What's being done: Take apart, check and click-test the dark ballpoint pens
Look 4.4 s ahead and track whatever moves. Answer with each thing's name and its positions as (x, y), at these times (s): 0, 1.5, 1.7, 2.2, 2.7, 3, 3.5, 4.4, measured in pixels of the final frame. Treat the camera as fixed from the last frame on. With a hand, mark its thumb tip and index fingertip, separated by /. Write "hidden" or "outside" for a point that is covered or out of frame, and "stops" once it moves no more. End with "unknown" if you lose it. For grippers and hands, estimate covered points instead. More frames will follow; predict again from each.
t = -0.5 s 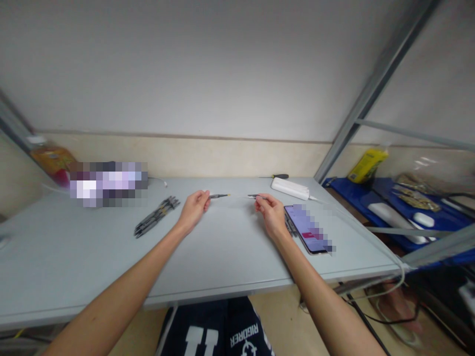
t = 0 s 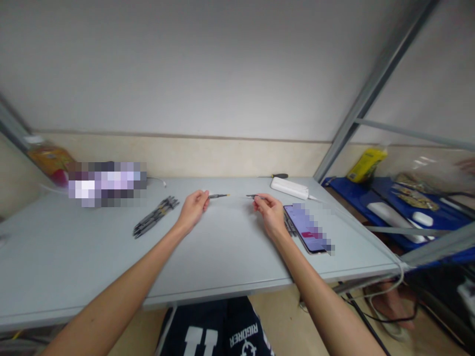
left hand: (210, 191)/(207, 204) (220, 199)/(215, 205) (219, 201)/(215, 204) (218, 199)/(214, 202) stops
right hand: (255, 197)/(255, 197) (248, 202)/(247, 205) (248, 200)/(249, 216) (247, 201)/(246, 199) (248, 201)/(246, 201) (247, 201)/(247, 212) (245, 204)/(244, 209) (240, 210)/(239, 205)

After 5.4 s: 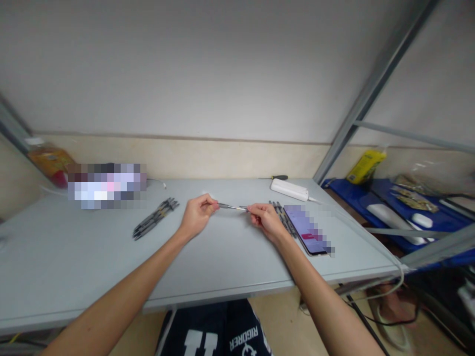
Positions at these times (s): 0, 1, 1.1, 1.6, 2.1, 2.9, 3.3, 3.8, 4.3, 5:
dark ballpoint pen: (233, 207) (263, 207) (263, 202) (259, 203) (258, 204) (258, 205) (257, 206) (256, 207) (248, 202) (261, 208)
left hand: (220, 206)/(215, 208) (223, 208)/(221, 209) (223, 208)/(221, 210) (223, 209)/(220, 212) (222, 210)/(220, 213) (223, 211)/(221, 214) stops
right hand: (247, 207)/(250, 215) (277, 173)/(265, 181) (277, 169)/(265, 183) (264, 174)/(268, 185) (263, 173)/(267, 185) (259, 176)/(265, 187) (259, 177)/(264, 187) (255, 180)/(252, 186) (244, 205)/(243, 200) (259, 206)/(263, 202)

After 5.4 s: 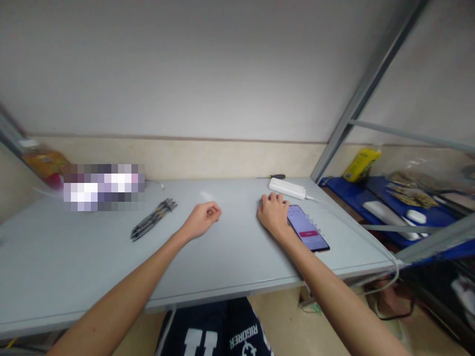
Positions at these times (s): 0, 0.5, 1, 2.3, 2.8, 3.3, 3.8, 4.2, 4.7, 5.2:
dark ballpoint pen: hidden hidden hidden hidden (180, 199) (179, 198) (182, 188) (221, 209) (228, 214) (229, 209)
left hand: (221, 213)/(220, 216) (221, 214)/(220, 217) (216, 211)/(220, 209) (177, 207)/(183, 200) (179, 202)/(180, 199) (181, 199)/(179, 201) (185, 189)/(184, 190) (224, 212)/(228, 207) (228, 216)/(230, 215) (223, 213)/(224, 211)
right hand: (264, 206)/(264, 201) (267, 208)/(260, 203) (256, 208)/(252, 204) (241, 215)/(238, 216) (241, 215)/(238, 216) (241, 216)/(238, 216) (241, 216)/(238, 216) (235, 213)/(234, 214) (236, 211)/(235, 216) (240, 208)/(240, 217)

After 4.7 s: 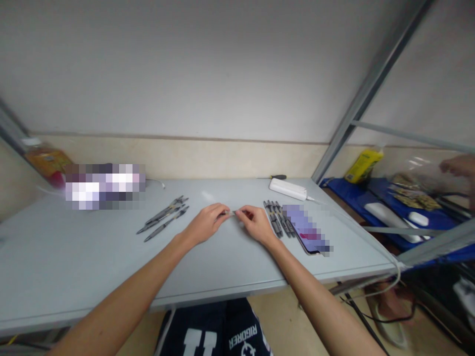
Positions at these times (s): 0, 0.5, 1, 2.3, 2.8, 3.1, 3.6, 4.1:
left hand: (229, 216)/(230, 215) (224, 213)/(224, 211) (222, 216)/(224, 218) (218, 222)/(219, 225) (229, 216)/(227, 221) (228, 214)/(225, 227) (225, 209)/(224, 208) (221, 204)/(220, 208)

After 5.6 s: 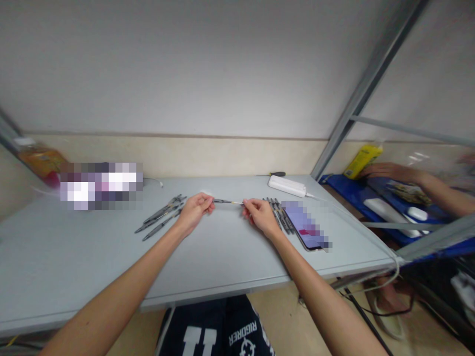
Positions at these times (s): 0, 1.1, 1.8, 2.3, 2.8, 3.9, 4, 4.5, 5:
right hand: (244, 200)/(242, 209) (256, 197)/(255, 195) (250, 200)/(250, 198) (244, 203)/(243, 203) (246, 198)/(243, 202) (244, 200)/(243, 205) (243, 204)/(242, 200) (244, 202)/(248, 214) (237, 210)/(236, 195)

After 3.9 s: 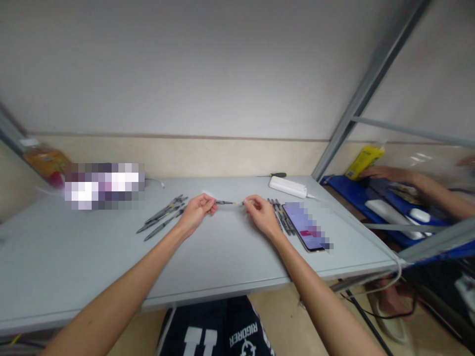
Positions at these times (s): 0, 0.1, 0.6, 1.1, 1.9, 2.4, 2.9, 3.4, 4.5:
dark ballpoint pen: (229, 203) (229, 203) (231, 205) (227, 205) (231, 214) (232, 215) (233, 216) (233, 207) (262, 205)
left hand: (218, 201)/(215, 203) (217, 200)/(214, 203) (220, 204)/(215, 204) (219, 200)/(214, 206) (226, 214)/(226, 218) (231, 215)/(228, 226) (231, 215)/(232, 223) (228, 212)/(230, 209) (222, 211)/(222, 215)
right hand: (245, 201)/(244, 205) (244, 205)/(243, 201) (245, 203)/(249, 215) (238, 211)/(237, 195) (234, 212)/(239, 218) (234, 213)/(237, 218) (235, 212)/(238, 219) (245, 202)/(244, 204) (270, 173)/(274, 186)

